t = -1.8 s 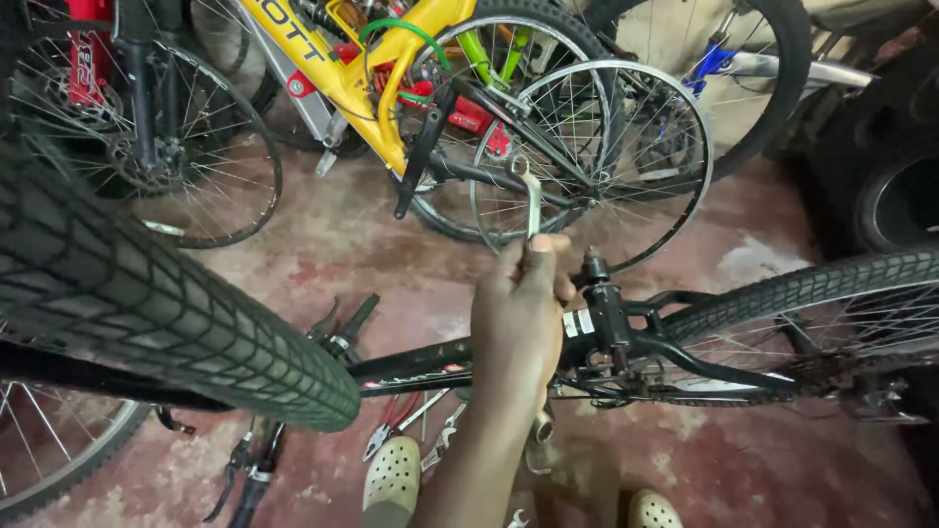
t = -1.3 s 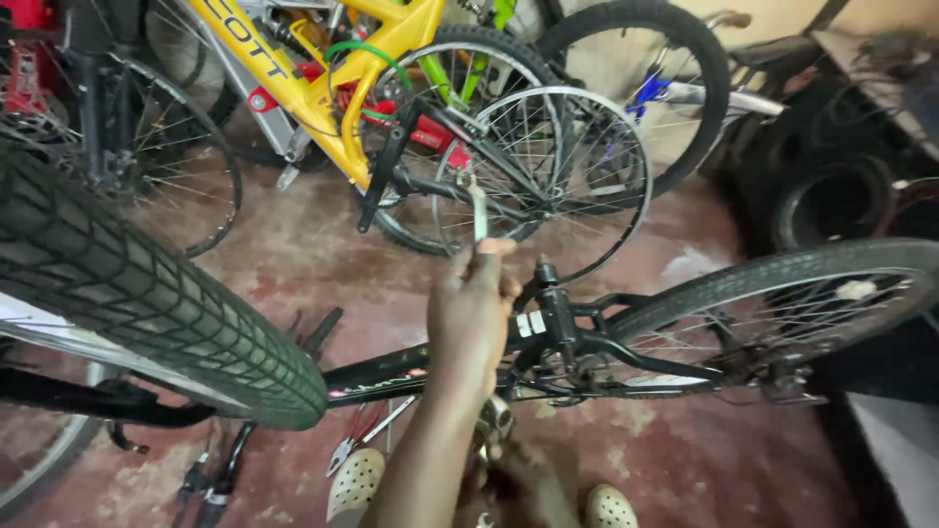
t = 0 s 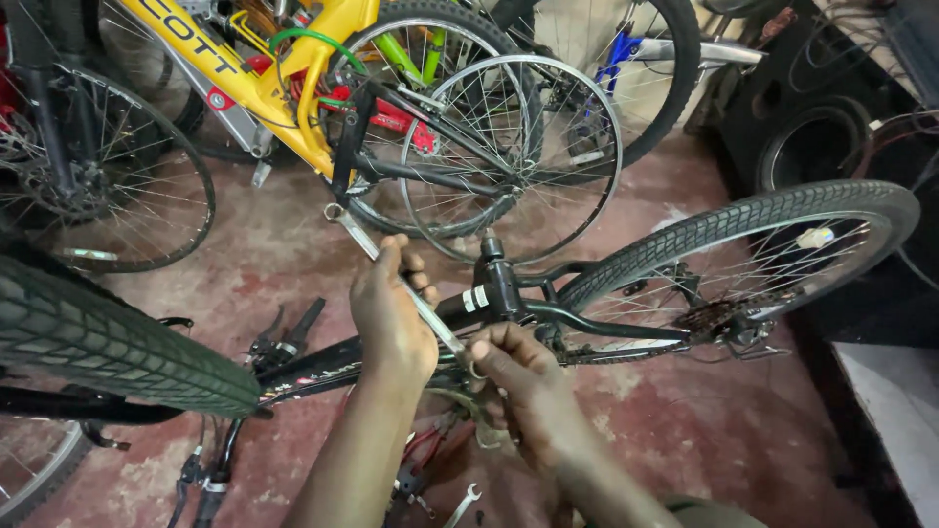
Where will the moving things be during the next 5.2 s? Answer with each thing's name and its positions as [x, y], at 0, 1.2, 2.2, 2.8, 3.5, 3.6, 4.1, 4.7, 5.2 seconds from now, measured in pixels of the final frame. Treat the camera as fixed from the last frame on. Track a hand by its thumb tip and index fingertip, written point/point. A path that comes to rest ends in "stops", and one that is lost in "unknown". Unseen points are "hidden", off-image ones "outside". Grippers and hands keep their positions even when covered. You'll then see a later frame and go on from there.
silver offset ring spanner: [402, 285] [431, 259] [406, 238] [423, 235] [388, 253] [394, 254] [409, 261] [473, 238] [478, 262]
metal socket wrench: [475, 368] [544, 326] [497, 321] [521, 311] [487, 307] [487, 312] [491, 311] [516, 301] hidden
left hand: [393, 241]/[402, 240] [463, 261]/[467, 260] [449, 254]/[452, 241] [464, 255]/[466, 237] [431, 247]/[427, 234] [438, 248]/[431, 235] [457, 253]/[453, 241] [504, 249]/[508, 267] [472, 220]/[476, 214]
right hand: [474, 345]/[477, 355] [560, 322]/[578, 292] [483, 332]/[483, 305] [503, 311]/[534, 304] [478, 340]/[494, 286] [480, 341]/[496, 284] [474, 340]/[482, 314] [498, 324]/[507, 265] [493, 274]/[491, 218]

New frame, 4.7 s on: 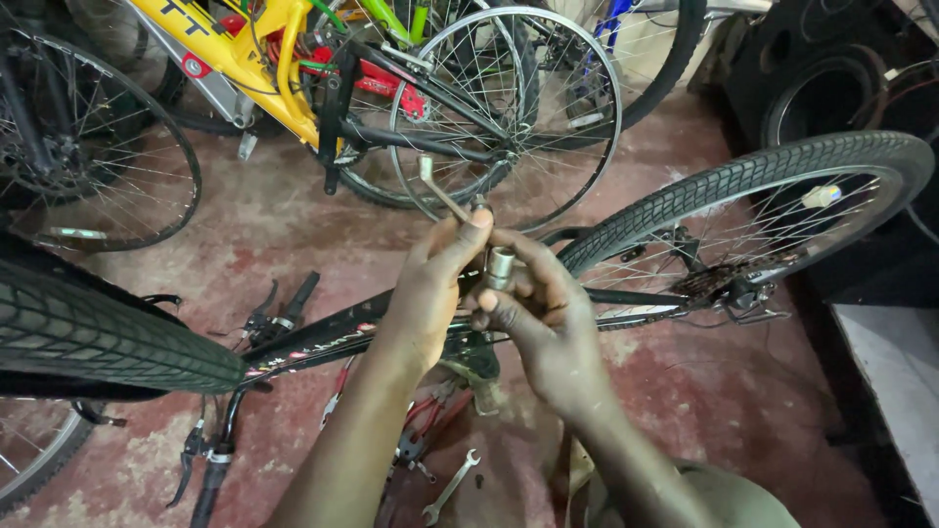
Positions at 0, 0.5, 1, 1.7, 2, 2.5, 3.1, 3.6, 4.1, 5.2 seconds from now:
silver offset ring spanner: [452, 207] [463, 232] [444, 185] [466, 192] [470, 182] [474, 185] [470, 184] [466, 181] [470, 196] [475, 191]
metal socket wrench: [499, 273] hidden hidden hidden hidden hidden hidden hidden hidden [500, 157]
left hand: [485, 217]/[491, 237] [455, 188]/[460, 182] [434, 150]/[435, 147] [469, 166]/[475, 167] [465, 156]/[482, 162] [473, 152]/[479, 166] [469, 153]/[480, 167] [471, 148]/[468, 159] [468, 152]/[472, 160] [477, 149]/[475, 156]
right hand: [479, 298]/[490, 234] [477, 245]/[474, 186] [497, 259]/[510, 242] [493, 263]/[514, 239] [489, 264]/[513, 239] [487, 266]/[512, 246] [488, 251]/[511, 238] [503, 189]/[500, 187] [470, 201]/[469, 162] [494, 165]/[491, 176]

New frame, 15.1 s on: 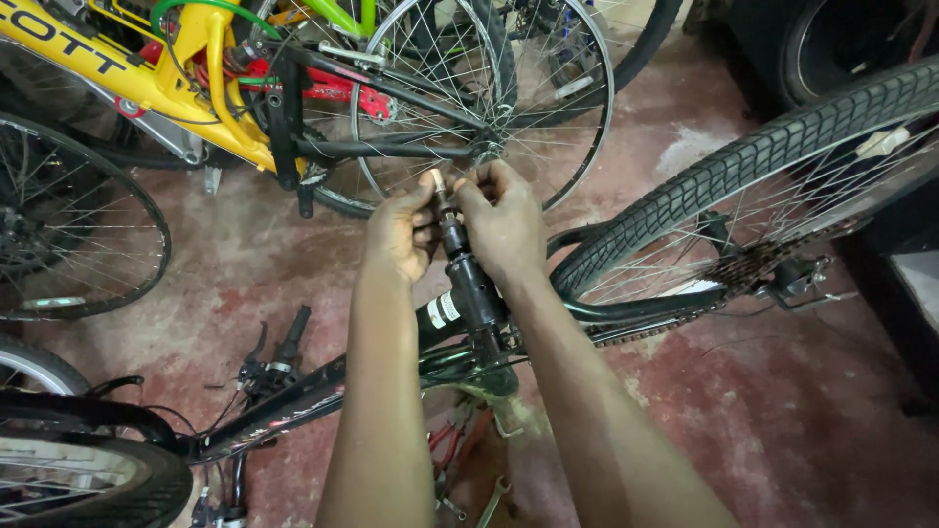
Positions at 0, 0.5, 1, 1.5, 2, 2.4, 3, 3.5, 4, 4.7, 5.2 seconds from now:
left hand: [437, 172]/[422, 191] [441, 171]/[430, 178] [443, 170]/[432, 177] [442, 165]/[433, 174] [438, 166]/[433, 178] [436, 171]/[428, 182] [444, 172]/[436, 180] [445, 169]/[432, 166] [451, 166]/[434, 164] stops
right hand: [462, 185]/[461, 189] [459, 185]/[461, 187] [461, 187]/[461, 190] [459, 187]/[458, 189] [457, 186]/[459, 189] [457, 187]/[458, 191] [459, 185]/[458, 190] [457, 186]/[458, 191] [455, 183]/[458, 190] [438, 198]/[445, 186] [445, 190]/[452, 179]

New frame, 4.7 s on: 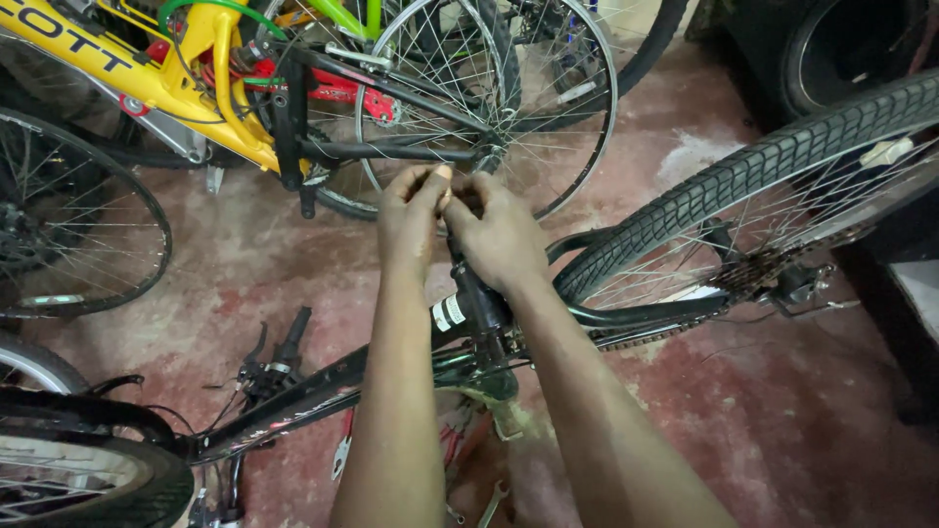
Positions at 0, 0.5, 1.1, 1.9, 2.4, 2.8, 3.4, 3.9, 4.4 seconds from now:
silver offset ring spanner: [446, 202] [445, 203] [442, 206] [446, 203] [443, 191] [443, 203] [448, 244] [455, 239] [441, 247]
left hand: [449, 169]/[446, 169] [453, 166]/[445, 172] [456, 171]/[444, 177] [458, 169]/[443, 180] [438, 173]/[439, 172] [449, 264]/[447, 256] [539, 365]/[498, 308] [545, 392]/[512, 325] [506, 331]/[504, 330]
right hand: [446, 200]/[452, 188] [452, 193]/[459, 182] [459, 193]/[466, 181] [458, 193]/[467, 182] [453, 193]/[459, 177] [450, 201]/[440, 174] [439, 182]/[420, 193] [441, 173]/[432, 186] [441, 177]/[429, 180]

